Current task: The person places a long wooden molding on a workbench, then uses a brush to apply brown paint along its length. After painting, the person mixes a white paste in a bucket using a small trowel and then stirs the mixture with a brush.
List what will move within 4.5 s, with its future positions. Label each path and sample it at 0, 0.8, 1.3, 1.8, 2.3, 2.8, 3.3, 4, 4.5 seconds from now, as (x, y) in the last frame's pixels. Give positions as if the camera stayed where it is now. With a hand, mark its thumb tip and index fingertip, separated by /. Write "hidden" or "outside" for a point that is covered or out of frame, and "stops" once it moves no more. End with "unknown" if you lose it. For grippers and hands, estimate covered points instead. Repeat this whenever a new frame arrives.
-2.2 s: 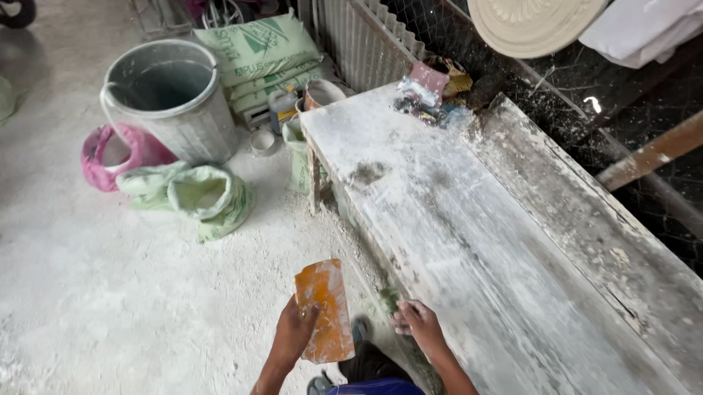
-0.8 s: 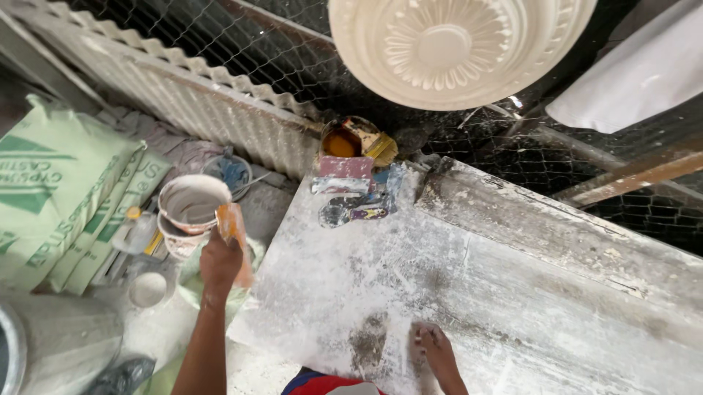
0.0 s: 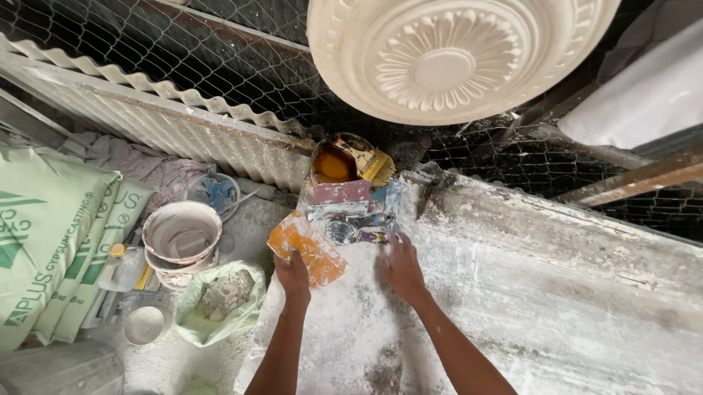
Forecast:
orange plastic scraper card: (308, 250) (306, 236) (309, 236) (322, 235) (325, 235) (335, 213) stops
purple plastic scraper card: (342, 192) (342, 192) (332, 206) (340, 201) (358, 171) stops
putty knife with purple and yellow handle: (358, 234) (353, 225) (359, 214) (357, 219) (338, 234) (347, 215) stops
wide scraper with black handle: (346, 213) (346, 213) (345, 212) (346, 210) (358, 193) stops
long brown wooden molding: (571, 241) (571, 241) (571, 241) (571, 241) (571, 241) (571, 241) (571, 241) (673, 238) (674, 245)
left hand: (294, 249)/(286, 244) (295, 235)/(292, 233) (291, 237)/(297, 245) (303, 244)/(313, 256) (313, 249)/(320, 269) (363, 264)/(364, 267) (468, 188)/(479, 171) (522, 166)/(524, 157) (526, 180)/(532, 167)
right hand: (383, 257)/(391, 233) (372, 238)/(374, 204) (378, 221)/(373, 209) (376, 224)/(375, 219) (370, 234)/(365, 229) (390, 253)/(399, 240) (486, 328)/(503, 322) (490, 323)/(506, 316) (490, 320)/(507, 314)

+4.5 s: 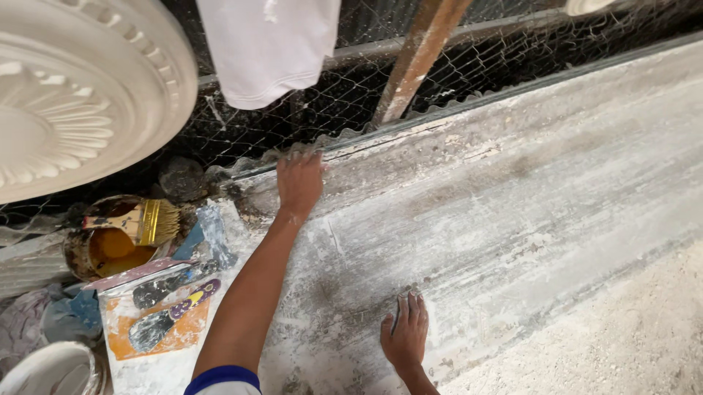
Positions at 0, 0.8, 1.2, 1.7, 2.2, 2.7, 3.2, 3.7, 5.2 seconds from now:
long brown wooden molding: (494, 132) (535, 130) (556, 161) (571, 233) (538, 291) (547, 307) (567, 309) (560, 321) (546, 324)
left hand: (322, 169)/(319, 153) (326, 178)/(313, 151) (324, 260)/(319, 250) (360, 382)/(359, 374) outside outside outside outside outside
right hand: (391, 315)/(404, 297) (423, 293)/(428, 274) (559, 219)/(545, 211) (574, 259)/(564, 261) (506, 339)/(496, 331) (567, 329)/(555, 323) (539, 344)/(564, 330) (530, 362)/(563, 342) (514, 344)/(549, 318)

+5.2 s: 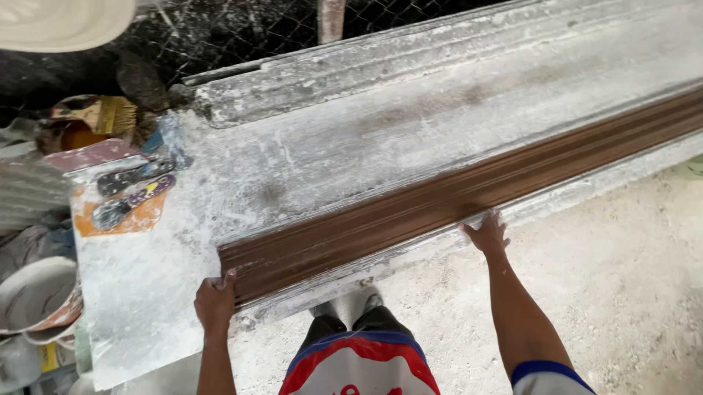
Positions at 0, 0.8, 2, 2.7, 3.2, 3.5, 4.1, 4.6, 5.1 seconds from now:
purple plastic scraper card: (90, 156) (90, 156) (78, 179) (37, 199) (78, 262) (95, 243) (69, 221) (55, 207) (55, 207)
putty knife with purple and yellow handle: (132, 201) (132, 201) (132, 201) (103, 220) (164, 196) (149, 187) (115, 202) (87, 197) (87, 197)
wide paintbrush with yellow ferrule: (99, 114) (99, 114) (99, 114) (99, 114) (99, 114) (99, 114) (99, 114) (93, 125) (20, 127)
long brown wooden molding: (478, 187) (434, 207) (393, 210) stops
left hand: (232, 271)/(222, 286) (225, 280)/(228, 292) (62, 189)/(55, 178) (27, 218)/(24, 209) (87, 284)/(97, 284) (108, 263)/(117, 268) (85, 224)/(92, 243) (90, 119)/(89, 128) (52, 134)/(52, 144)
right hand: (456, 224)/(491, 203) (326, 246)/(330, 226) (167, 220)/(176, 216) (140, 208)/(135, 193) (201, 196)/(203, 183) (194, 191)/(192, 176) (166, 200)/(162, 187) stops

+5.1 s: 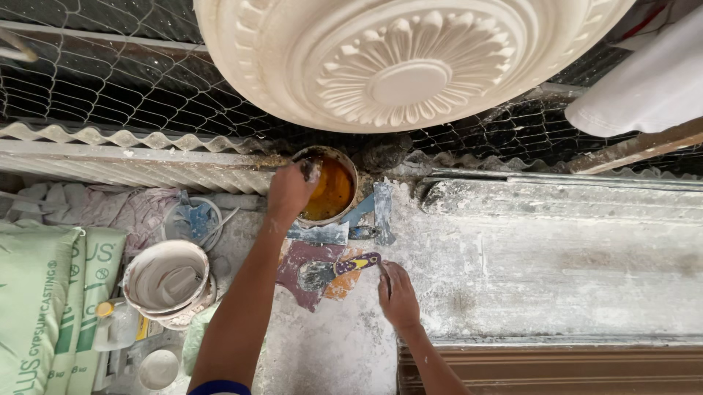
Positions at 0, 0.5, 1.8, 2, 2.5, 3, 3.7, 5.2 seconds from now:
wide paintbrush with yellow ferrule: (309, 171) (315, 182) (295, 184) (290, 199) (469, 351) outside outside outside
left hand: (318, 177)/(308, 182) (321, 188)/(321, 169) (300, 198)/(304, 182) (293, 195)/(292, 184) (438, 373)/(441, 358) outside outside outside
right hand: (383, 278)/(386, 262) (381, 282)/(382, 268) (454, 327)/(449, 315) (468, 344)/(462, 333) outside outside outside outside

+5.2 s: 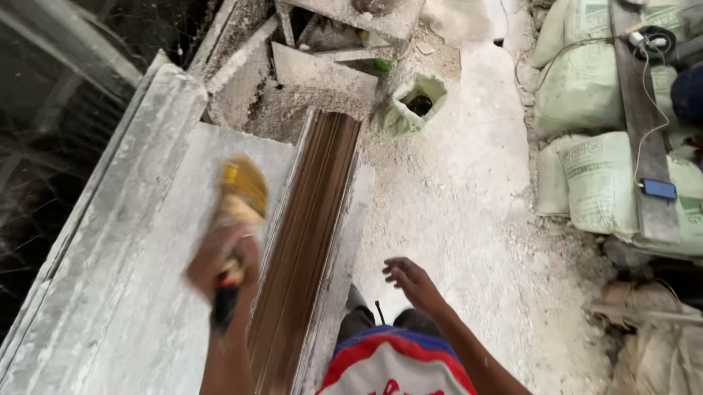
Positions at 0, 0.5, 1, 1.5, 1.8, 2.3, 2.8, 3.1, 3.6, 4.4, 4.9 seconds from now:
wide paintbrush with yellow ferrule: (237, 225) (220, 141) (343, 141) (397, 139) (380, 176) (351, 257) (290, 370) outside outside outside outside
left hand: (251, 223)/(251, 214) (297, 174)/(295, 166) (334, 141)/(328, 129) (397, 136)/(394, 139) (384, 174)/(373, 182) (353, 259)/(344, 260) (293, 378)/(285, 378) outside outside outside outside
right hand: (393, 266)/(385, 259) (410, 215)/(400, 214) (439, 183)/(429, 185) (453, 187)/(444, 189) (458, 184)/(449, 185) (418, 243)/(410, 242) (392, 341)/(385, 332) outside outside outside outside

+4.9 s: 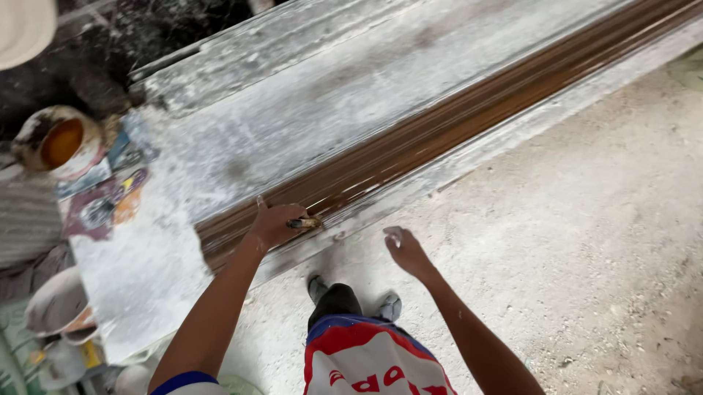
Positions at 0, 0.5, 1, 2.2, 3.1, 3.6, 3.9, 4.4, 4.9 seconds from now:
wide paintbrush with yellow ferrule: (304, 223) (244, 286) (185, 270) (437, 91) outside outside outside outside outside
left hand: (300, 227)/(303, 220) (229, 289)/(244, 275) (201, 268)/(201, 248) (451, 93)/(435, 101) outside outside outside outside outside
right hand: (386, 238)/(386, 230) (356, 243)/(391, 223) (352, 252)/(387, 232) (553, 153)/(571, 132) outside outside outside outside outside

